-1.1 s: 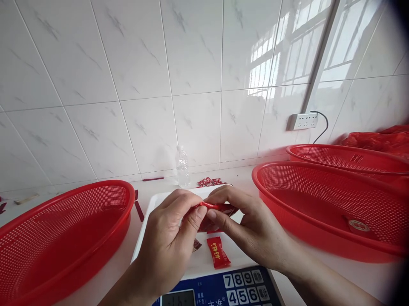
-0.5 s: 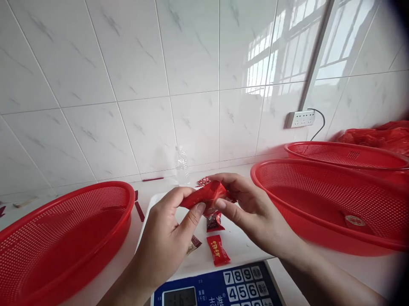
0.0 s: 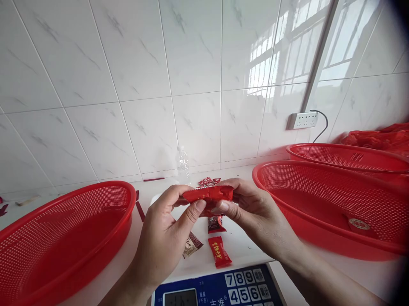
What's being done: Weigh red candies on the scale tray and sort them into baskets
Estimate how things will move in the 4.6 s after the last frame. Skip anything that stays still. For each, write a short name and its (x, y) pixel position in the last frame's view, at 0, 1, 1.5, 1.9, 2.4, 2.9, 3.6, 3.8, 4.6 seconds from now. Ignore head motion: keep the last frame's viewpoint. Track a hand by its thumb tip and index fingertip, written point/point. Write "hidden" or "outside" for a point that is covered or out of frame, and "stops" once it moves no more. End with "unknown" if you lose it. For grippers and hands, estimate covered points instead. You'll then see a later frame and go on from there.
large red snack packet with gold circular design: (208, 198) (211, 209) (210, 211) (215, 212) (216, 215) (210, 214) (211, 217) (211, 206) (211, 205)
left hand: (205, 194)/(205, 196) (208, 199)/(213, 198) (208, 201)/(213, 207) (217, 207)/(220, 206) (218, 211)/(220, 215) (215, 206)/(215, 222) (215, 210)/(217, 218) (216, 207)/(211, 201) (208, 201)/(210, 201)
right hand: (213, 202)/(213, 198) (212, 197)/(212, 204) (209, 200)/(213, 206) (211, 196)/(219, 206) (209, 206)/(220, 211) (214, 200)/(219, 205) (211, 208)/(218, 212) (224, 193)/(226, 200) (229, 196)/(232, 203)

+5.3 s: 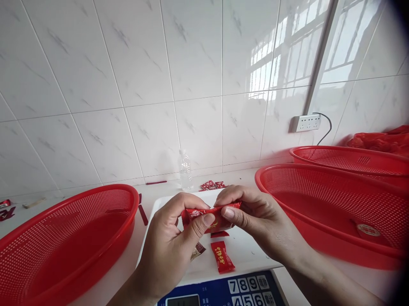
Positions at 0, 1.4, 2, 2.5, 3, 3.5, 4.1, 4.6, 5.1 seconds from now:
large red snack packet with gold circular design: (211, 218) (209, 209) (212, 215) (215, 224) (211, 211) (211, 211) (213, 208) (217, 208) (223, 209)
left hand: (211, 210)/(210, 216) (218, 210)/(227, 235) (222, 213)/(218, 249) (249, 258)/(237, 286) (221, 218)/(219, 262) (232, 229)/(220, 259) (236, 223)/(232, 242) (233, 232)/(229, 247) (240, 254)/(245, 245)
right hand: (219, 210)/(220, 209) (216, 223)/(229, 244) (221, 240)/(214, 262) (251, 254)/(244, 284) (229, 229)/(231, 277) (222, 217)/(220, 255) (225, 218)/(223, 250) (228, 210)/(225, 243) (230, 215)/(223, 245)

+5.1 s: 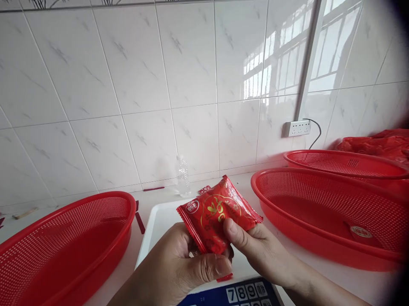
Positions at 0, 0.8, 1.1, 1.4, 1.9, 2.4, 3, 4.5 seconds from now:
large red snack packet with gold circular design: (217, 215) (218, 222) (220, 223) (216, 220) (212, 223) (212, 228) (213, 225) (204, 208)
left hand: (234, 259)/(239, 250) (250, 265)/(258, 233) (233, 251)/(232, 267) (232, 240)/(235, 260) (212, 213)/(222, 228) (212, 215)/(212, 222) (219, 224)/(231, 216) (215, 219)/(230, 234)
right hand: (223, 221)/(219, 251) (208, 257)/(202, 262) (218, 233)/(216, 269) (219, 217)/(216, 249) (222, 214)/(224, 250) (227, 220)/(230, 245) (221, 213)/(234, 245) (207, 228)/(210, 251)

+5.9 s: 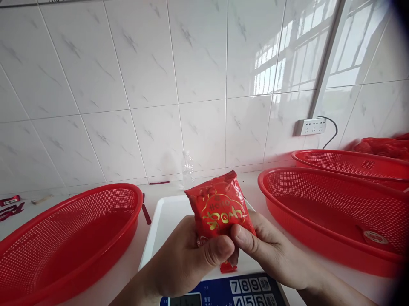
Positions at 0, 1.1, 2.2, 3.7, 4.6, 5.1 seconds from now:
large red snack packet with gold circular design: (220, 211) (219, 209) (215, 213) (207, 225) stops
left hand: (240, 233)/(234, 261) (235, 226)/(236, 252) (194, 193)/(191, 186) (112, 234)/(114, 230) (141, 192)/(148, 191) (120, 235)/(118, 232)
right hand: (230, 226)/(234, 263) (227, 213)/(228, 256) (218, 193)/(215, 195) outside/(167, 258) (215, 222)/(201, 204) (215, 226)/(201, 211)

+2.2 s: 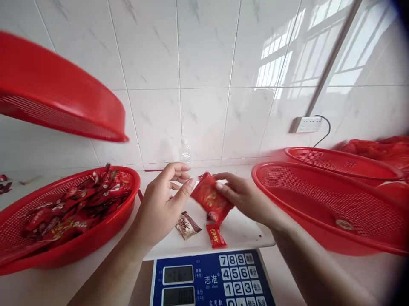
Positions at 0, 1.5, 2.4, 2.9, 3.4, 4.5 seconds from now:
large red snack packet with gold circular design: (213, 198) (204, 209) stops
left hand: (195, 178)/(192, 171) (111, 214)/(112, 211) (141, 176)/(147, 175) (119, 216)/(116, 213) (105, 199)/(100, 196) (116, 185)/(116, 182)
right hand: (217, 180)/(213, 182) (185, 280)/(167, 235) (213, 206)/(200, 189) (213, 209)/(199, 196) stops

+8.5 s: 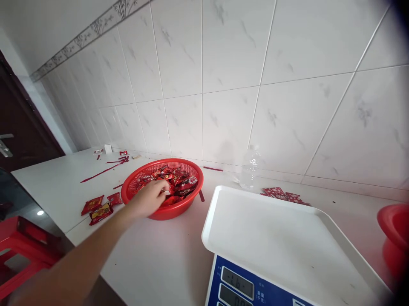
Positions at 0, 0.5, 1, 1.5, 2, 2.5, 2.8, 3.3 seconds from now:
large red snack packet with yellow characters: hidden hidden (253, 210) (313, 227) (290, 221) (300, 230) (273, 230) (260, 235)
small red and white candy packet: hidden hidden (226, 190) (306, 249) (306, 249) (306, 249) (306, 249) (287, 240)
left hand: (169, 195)/(171, 196) (165, 182)/(162, 179) (242, 199)/(244, 195) (278, 194)/(287, 201) (289, 214)/(293, 208) (298, 231)/(297, 224) (266, 218)/(266, 215) (262, 248)/(273, 250)

